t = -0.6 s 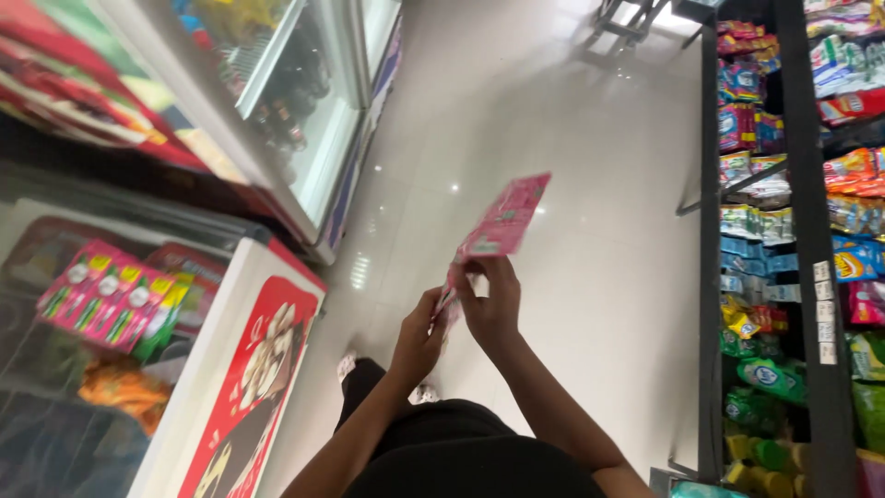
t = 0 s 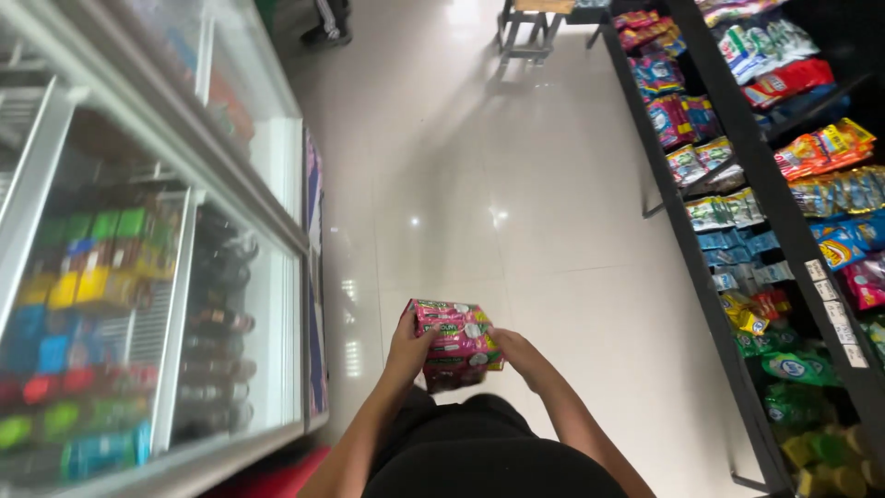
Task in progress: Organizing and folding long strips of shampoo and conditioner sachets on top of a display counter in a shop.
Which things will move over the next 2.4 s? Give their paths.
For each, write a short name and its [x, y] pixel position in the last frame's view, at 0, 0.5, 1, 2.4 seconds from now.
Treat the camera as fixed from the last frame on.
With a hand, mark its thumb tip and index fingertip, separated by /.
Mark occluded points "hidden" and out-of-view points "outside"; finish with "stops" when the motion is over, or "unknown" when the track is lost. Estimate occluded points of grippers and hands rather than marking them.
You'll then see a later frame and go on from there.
pink Palmolive sachet strip: [454, 342] [424, 182] [381, 34] outside
left hand: [437, 327]/[426, 308] [404, 184]/[400, 179] [352, 39]/[347, 39] outside
right hand: [490, 329]/[481, 336] [449, 173]/[446, 170] [405, 26]/[407, 33] outside

